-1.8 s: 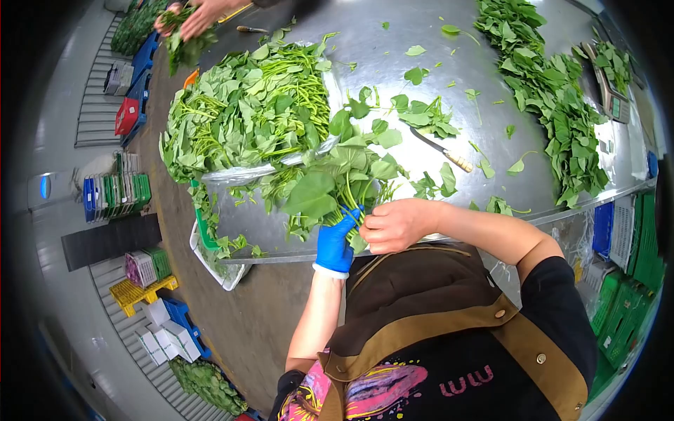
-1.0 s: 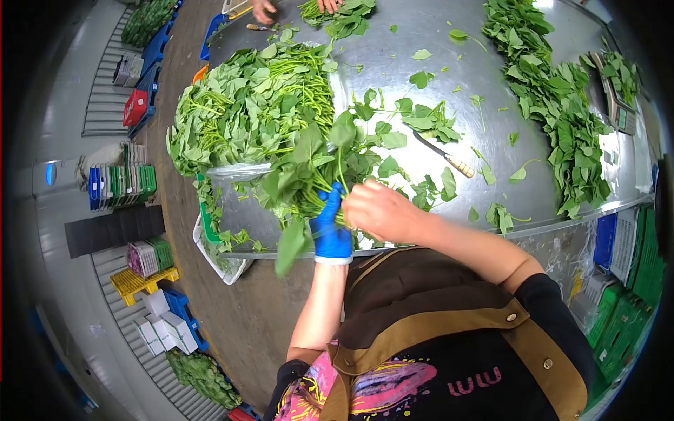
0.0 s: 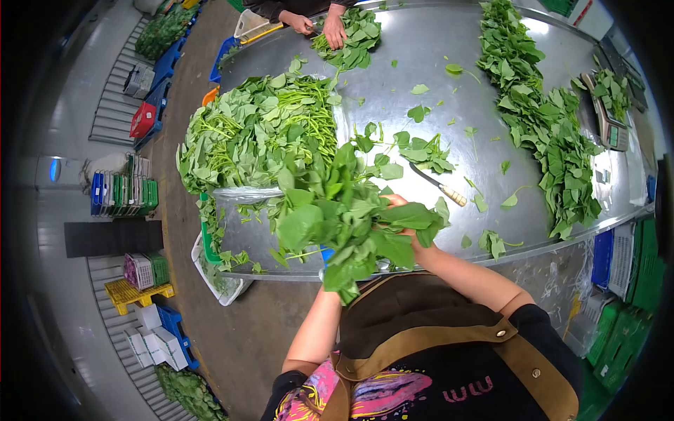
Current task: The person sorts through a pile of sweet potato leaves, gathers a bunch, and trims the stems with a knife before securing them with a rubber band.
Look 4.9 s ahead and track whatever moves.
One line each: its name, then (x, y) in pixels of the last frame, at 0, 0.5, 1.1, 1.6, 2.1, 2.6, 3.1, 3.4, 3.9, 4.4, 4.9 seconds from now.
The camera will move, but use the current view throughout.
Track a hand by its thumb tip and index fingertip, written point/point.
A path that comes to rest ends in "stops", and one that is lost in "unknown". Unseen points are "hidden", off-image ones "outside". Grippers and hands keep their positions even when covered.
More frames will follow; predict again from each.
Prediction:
bunch of sweet potato leaves: (353, 223) (357, 186) (475, 178) (602, 105) (585, 120) (558, 126) hidden hidden hidden hidden hidden
small handful of leafy sprigs: (427, 154) (427, 154) (427, 154) (427, 154) (427, 154) (427, 154) (431, 154) (444, 160) (487, 145) (516, 149) (565, 141)
heap of leaf scraps: (282, 223) (282, 223) (282, 223) (282, 223) (282, 223) (282, 223) (282, 223) (282, 223) (282, 223) (282, 223) (382, 203)
left hand: (346, 238)/(350, 224) (366, 226)/(369, 219) (468, 233)/(465, 230) (435, 214)/(433, 214) (426, 216)/(423, 213) (423, 196)/(426, 183) (439, 147)/(426, 141) (448, 160)/(442, 152) (414, 206)/(414, 198) (442, 212)/(443, 206) (425, 246)/(434, 228)
right hand: (380, 228)/(379, 202) (383, 239)/(383, 214) (478, 199)/(461, 196) (591, 116)/(600, 109) (583, 137)/(589, 129) (587, 142)/(587, 140) (449, 200)/(449, 193) (479, 162)/(474, 150) (508, 170)/(505, 183) (533, 177)/(526, 186) (571, 154)/(575, 133)

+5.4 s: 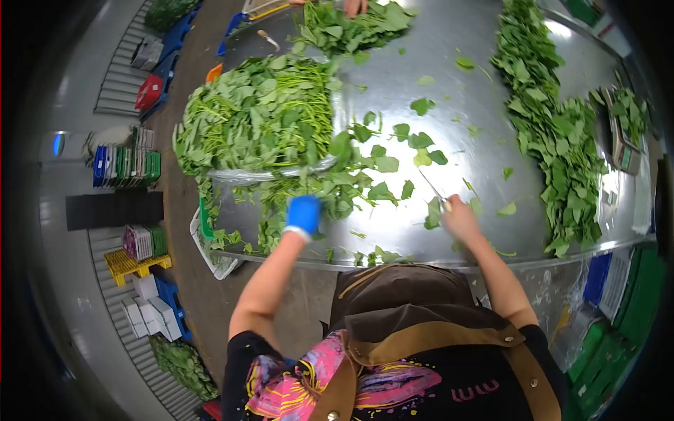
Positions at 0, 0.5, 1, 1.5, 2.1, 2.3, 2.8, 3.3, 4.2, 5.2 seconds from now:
wooden-handled knife: (440, 197) (443, 212) (391, 199) (413, 219) (413, 219) (413, 219) (413, 219) (410, 218) (404, 217) (324, 226)
heap of leaf scraps: (314, 198) (283, 211) (243, 220) stops
bunch of long-stemmed greens: hidden hidden (198, 162) (138, 161) (173, 147) (154, 134) (213, 114) (197, 102) (181, 182) (299, 257)
left hand: (312, 214)/(314, 209) (316, 224)/(320, 209) (213, 159)/(217, 146) (140, 156)/(144, 141) (177, 141)/(177, 130) (158, 128)/(163, 117) (215, 112)/(225, 99) (200, 101)/(206, 84) (167, 155)/(171, 147) (313, 238)/(320, 231)
right hand: (447, 212)/(451, 205) (427, 224)/(433, 228) (359, 210)/(359, 195) (286, 212)/(285, 205) (231, 168)/(231, 165) (225, 159)/(224, 155) (223, 134)/(222, 123) (205, 102)/(210, 91) (397, 236)/(407, 219) (336, 240)/(330, 232)

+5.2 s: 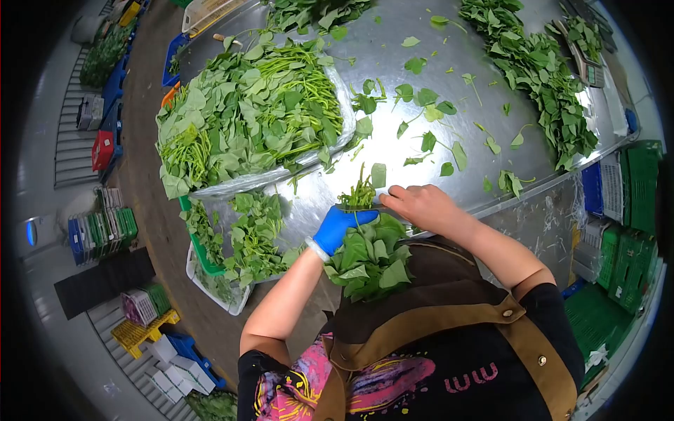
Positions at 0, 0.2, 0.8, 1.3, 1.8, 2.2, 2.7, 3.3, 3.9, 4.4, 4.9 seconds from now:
wooden-handled knife: (379, 199) (368, 207) (399, 203) (433, 200) stops
bunch of long-stemmed greens: (366, 242) (373, 246) (356, 216) (357, 202) (381, 182) (403, 167) (417, 174) (414, 139) (421, 139) stops
small bunch of leafy stems: hidden hidden hidden hidden hidden hidden hidden hidden (349, 150) (327, 192) (338, 201)
left hand: (373, 215)/(374, 207) (377, 214)/(377, 204) (339, 190)/(337, 182) (342, 184)/(341, 169) (341, 194)/(330, 147) (375, 183)/(355, 158) (338, 180)/(341, 172) (394, 185)/(399, 183) (368, 175)/(371, 169) (351, 188)/(366, 183) (369, 198)/(372, 195)
right hand: (400, 208)/(392, 201) (392, 208)/(387, 203) (379, 214)/(374, 161) (381, 230)/(377, 173) (402, 210)/(404, 149) (433, 187)/(424, 150) (461, 181)/(439, 150) (427, 174)/(436, 169) (409, 197)/(413, 199) (403, 188)/(411, 185) (383, 210)/(392, 207)

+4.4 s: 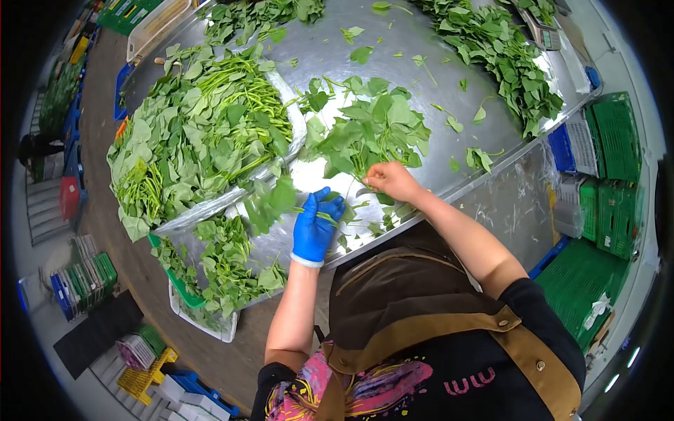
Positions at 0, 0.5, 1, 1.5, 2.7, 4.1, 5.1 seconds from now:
small bunch of leafy stems: (286, 206) (300, 213) (293, 218) (273, 234) (281, 228) (296, 216) (299, 202)
left hand: (311, 197)/(326, 189) (333, 204)/(335, 200) (327, 206)/(328, 198) (300, 211)/(301, 207) (325, 207)/(333, 206) (324, 210)/(336, 195) (331, 199)/(321, 188)
right hand: (366, 186)/(375, 181) (349, 215)/(358, 210) (335, 211)/(343, 204) (373, 154)/(362, 155) (358, 176)/(350, 187) (341, 228)/(348, 227) (368, 221)/(371, 220)

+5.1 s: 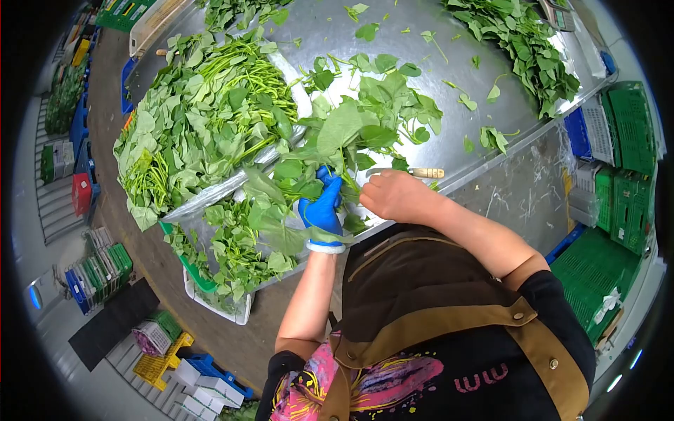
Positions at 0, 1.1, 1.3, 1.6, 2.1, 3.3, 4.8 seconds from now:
small bunch of leafy stems: (303, 184) (297, 189) (260, 192) (271, 186) (262, 193) (296, 188) (288, 196)
left hand: (337, 180)/(326, 169) (319, 193)/(323, 185) (290, 192)/(292, 183) (296, 186)/(295, 171) (288, 193)/(289, 186) (331, 187)/(331, 182) (315, 195)/(315, 187)
right hand: (376, 203)/(378, 202) (366, 209)/(371, 203) (368, 197)/(374, 188) (321, 227)/(321, 214) (349, 157)/(341, 150) (358, 208)/(360, 199) (336, 194)/(340, 188)

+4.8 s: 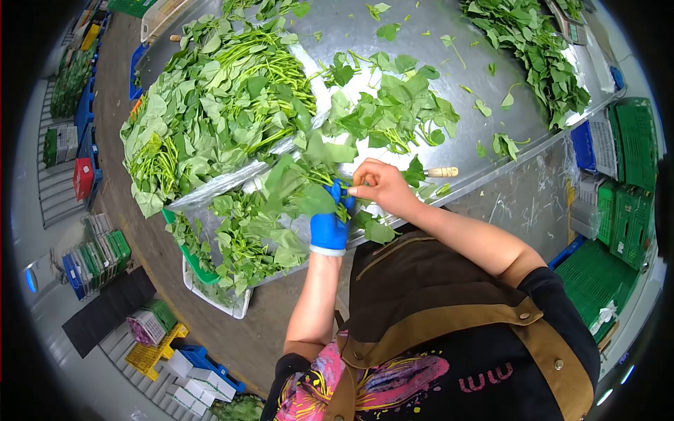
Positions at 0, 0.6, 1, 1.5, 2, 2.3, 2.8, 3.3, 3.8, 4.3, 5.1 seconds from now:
small bunch of leafy stems: (303, 189) (304, 191) (301, 181) (294, 173) (280, 182) (291, 185) (314, 172) (301, 179) (279, 185) (261, 188) (317, 164)
left hand: (331, 190)/(331, 182) (336, 195)/(330, 182) (325, 186)/(324, 177) (317, 188)/(317, 169) (290, 184)/(297, 166) (313, 182)/(316, 171) (342, 178)/(348, 168) (334, 179)/(334, 178) (308, 189)/(307, 181) (280, 197)/(280, 183) (350, 177)/(348, 165)
right hand: (355, 189)/(359, 184) (355, 192)/(355, 193) (367, 173)/(363, 174) (393, 151)/(408, 145) (383, 164)/(397, 158) (385, 153)/(391, 162) (376, 201)/(388, 198) (354, 185)/(368, 189) (351, 185)/(347, 190) (370, 205)/(384, 183) (383, 191)/(392, 190)

